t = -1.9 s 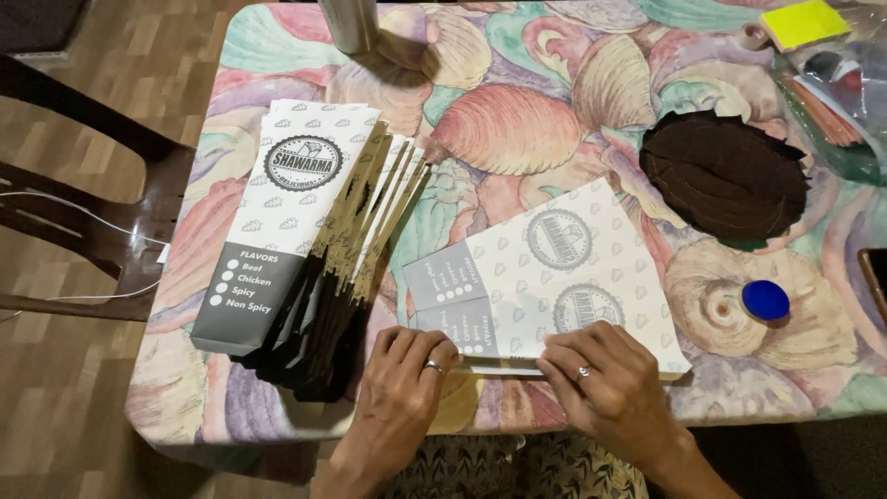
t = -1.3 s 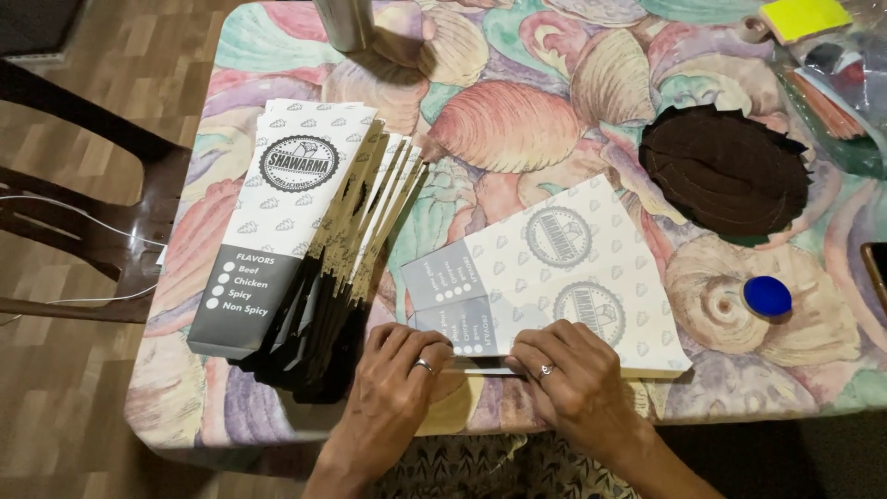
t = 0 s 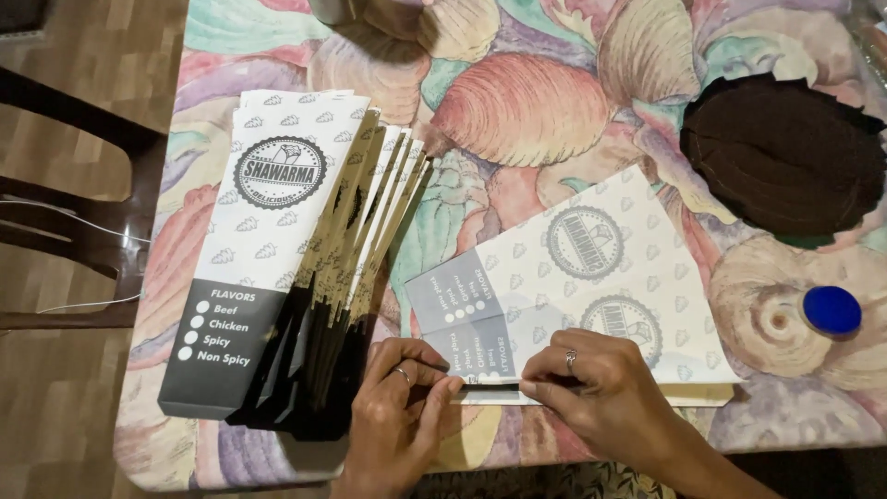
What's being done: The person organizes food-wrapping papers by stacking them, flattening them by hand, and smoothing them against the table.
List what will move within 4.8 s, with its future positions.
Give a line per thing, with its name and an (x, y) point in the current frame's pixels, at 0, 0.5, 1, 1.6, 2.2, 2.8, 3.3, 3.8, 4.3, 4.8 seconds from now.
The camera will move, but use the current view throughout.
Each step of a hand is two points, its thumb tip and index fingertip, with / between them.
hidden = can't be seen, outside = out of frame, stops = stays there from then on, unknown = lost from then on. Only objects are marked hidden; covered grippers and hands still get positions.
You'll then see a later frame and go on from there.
small jar with blue lid: (832, 310) (832, 310) (832, 310) (832, 310) (832, 310) (832, 310) (833, 309) (626, 393) (623, 387) (706, 387)
left hand: (451, 376)/(441, 386) (498, 412)/(475, 394) (528, 449)/(510, 386) (575, 476)/(554, 380) (563, 496)/(585, 375) (570, 478)/(590, 374) (563, 482)/(591, 378) (577, 471)/(583, 373) (579, 431)/(586, 369) (571, 468)/(586, 375)
right hand: (519, 386)/(526, 381) (520, 383)/(520, 384) (586, 390)/(600, 390) (585, 381)/(602, 380) (626, 378)/(642, 383) (668, 378)/(682, 380) (806, 327)/(832, 318) (616, 427)/(624, 393) (619, 413)/(615, 386) (689, 419)/(694, 387)

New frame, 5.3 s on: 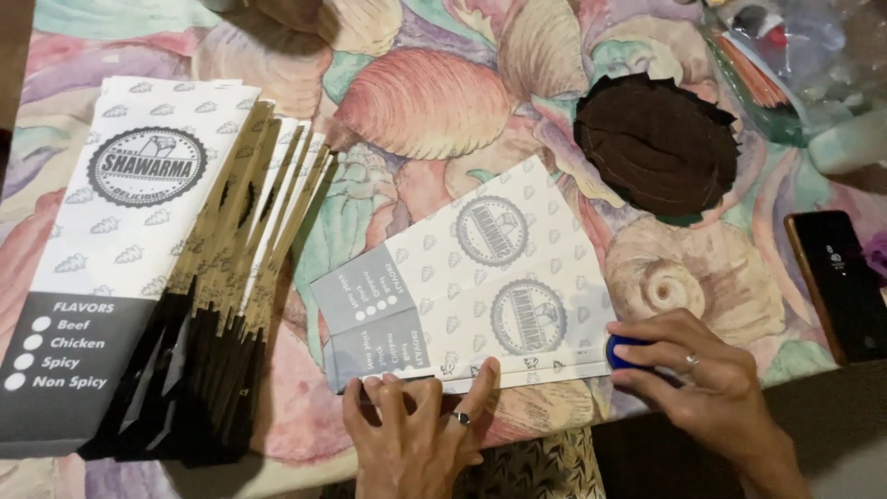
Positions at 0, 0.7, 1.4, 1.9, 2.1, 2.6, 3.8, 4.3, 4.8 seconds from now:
small jar with blue lid: (628, 352) (466, 383) (411, 376) (394, 367) (322, 361) (336, 371) (298, 353) stops
left hand: (483, 407)/(488, 353) (471, 418)/(421, 373) (456, 420)/(424, 372) (435, 394)/(415, 369) (350, 380)/(337, 364) (366, 386)/(348, 358) (370, 383)/(380, 364) (468, 433)/(438, 409) (462, 417)/(434, 386)
right hand: (609, 379)/(617, 358) (456, 417)/(459, 383) (444, 404)/(428, 333) (515, 382)/(502, 367) (509, 380)/(498, 362) (508, 381)/(498, 364) (497, 376)/(496, 367) (504, 362)/(504, 356) (477, 345)/(483, 342)

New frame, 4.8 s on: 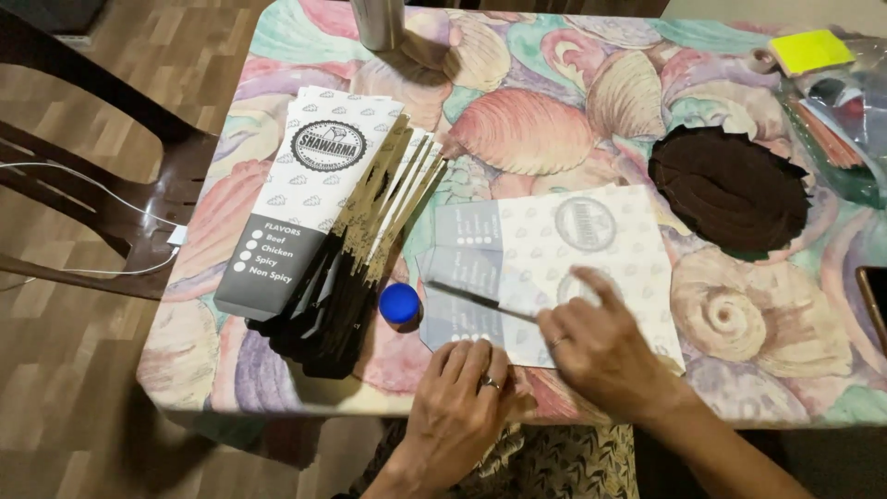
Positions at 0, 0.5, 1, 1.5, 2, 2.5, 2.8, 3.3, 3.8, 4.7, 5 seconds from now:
printed shawarma wrapping paper: (547, 272) (546, 273) (544, 272) (557, 293) (560, 298) (554, 297) (554, 296) (554, 297) (555, 296) (534, 290) (553, 300)
left hand: (524, 381)/(504, 349) (544, 382)/(509, 318) (547, 378)/(511, 317) (545, 368)/(512, 324) (476, 323)/(480, 303) (463, 327)/(462, 320) (469, 328)/(466, 319) (464, 334)/(465, 318) (474, 325)/(494, 307) (565, 430)/(541, 315) (532, 397)/(538, 353)
right hand: (545, 324)/(550, 324) (542, 231)/(540, 221) (531, 203)/(536, 198) (511, 389)/(527, 310) (528, 329)/(523, 316) (590, 353)/(584, 340) (609, 361)/(604, 347) (613, 358)/(610, 346) (610, 359)/(612, 350) (546, 333)/(536, 313) (406, 322)/(388, 302)

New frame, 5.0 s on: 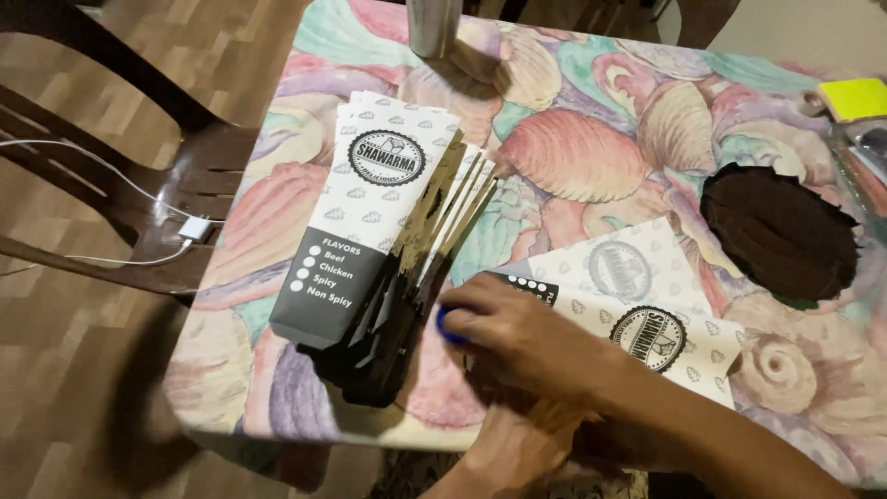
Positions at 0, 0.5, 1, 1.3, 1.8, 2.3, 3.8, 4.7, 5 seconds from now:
small jar with blue lid: (452, 324) (491, 284) (697, 311) (498, 280) (705, 315) (643, 303) (679, 303) (635, 315) (498, 288)
left hand: (584, 430)/(590, 383) (598, 424)/(602, 381) (631, 462)/(592, 358) (626, 462)/(598, 374) (634, 464)/(594, 357) (630, 463)/(594, 350) (629, 459)/(595, 344) (627, 464)/(623, 357) (617, 458)/(609, 371)
right hand: (470, 346)/(452, 323) (500, 304)/(479, 282) (698, 346)/(680, 315) (518, 299)/(490, 284) (700, 348)/(682, 316) (642, 333)/(622, 309) (660, 323)/(652, 294) (615, 338)/(605, 312) (495, 297)/(482, 285)

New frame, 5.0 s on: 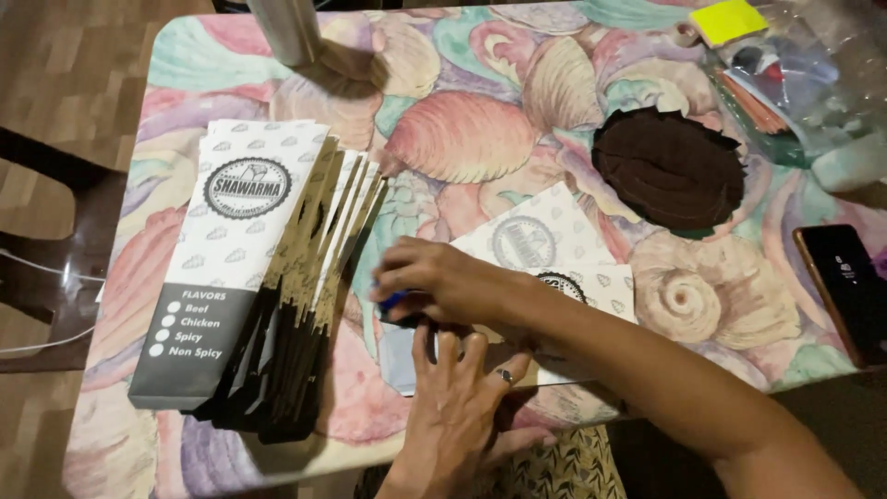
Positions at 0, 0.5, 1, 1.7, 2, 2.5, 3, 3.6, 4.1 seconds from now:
small jar with blue lid: (392, 299) (680, 273) (680, 274) (689, 271) stops
printed shawarma wrapping paper: (516, 305) (518, 307) (419, 126) (242, 219) (233, 226) stops
printed shawarma wrapping paper: (510, 247) (510, 247) (510, 247) (510, 247) (504, 304) (503, 294) stops
left hand: (549, 434)/(528, 350) (489, 350)/(522, 328) (318, 220)/(331, 156) (321, 296)/(210, 215) (449, 402)/(444, 387) (459, 396)/(454, 377) (451, 388)/(454, 375) (450, 390)/(460, 366) (449, 388)/(455, 366)
right hand: (398, 307)/(381, 299) (668, 289)/(668, 267) (670, 286)/(672, 260) (662, 304)/(684, 262) (614, 394)/(613, 364) (602, 381)/(599, 367) (606, 379)/(603, 365) (524, 366)/(524, 360) (491, 372)/(490, 361)

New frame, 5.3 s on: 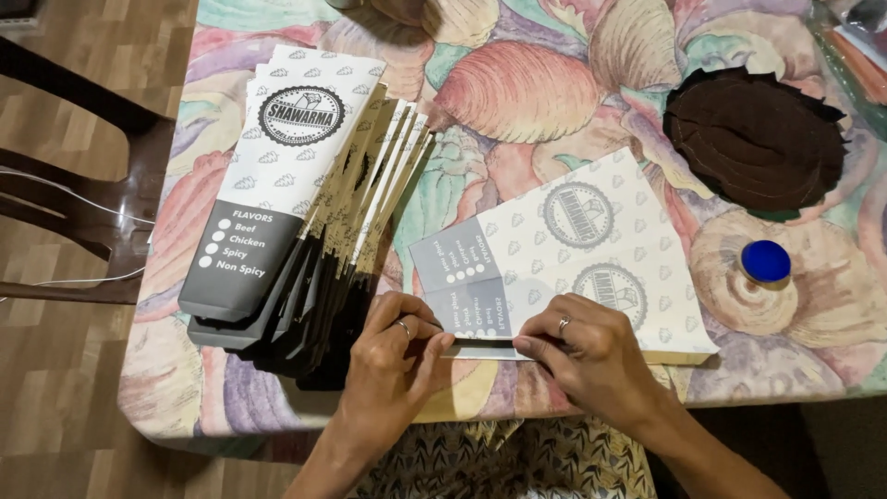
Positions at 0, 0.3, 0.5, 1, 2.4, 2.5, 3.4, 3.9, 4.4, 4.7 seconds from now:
small jar with blue lid: (765, 262) (765, 262) (765, 262) (765, 262) (765, 262) (765, 262) (765, 262) (763, 257) (643, 347) (619, 357)
printed shawarma wrapping paper: (557, 269) (560, 271) (557, 269) (557, 269) (542, 269) (539, 270) (539, 270) (546, 265) stops
left hand: (449, 334)/(438, 339) (448, 328)/(439, 338) (447, 325)/(440, 337) (469, 371)/(471, 348) (539, 457)/(567, 339) (538, 455)/(569, 337) (525, 425)/(567, 335) (494, 360)/(570, 332) (502, 364)/(563, 331) (510, 370)/(565, 333)
right hand: (518, 342)/(524, 337) (515, 337)/(522, 331) (513, 334)/(524, 329) (511, 336)/(529, 330) (588, 339)/(599, 337) (585, 340)/(595, 337) (629, 341)/(643, 334) (747, 279)/(779, 261) (649, 372)/(634, 336) (628, 384)/(620, 342)

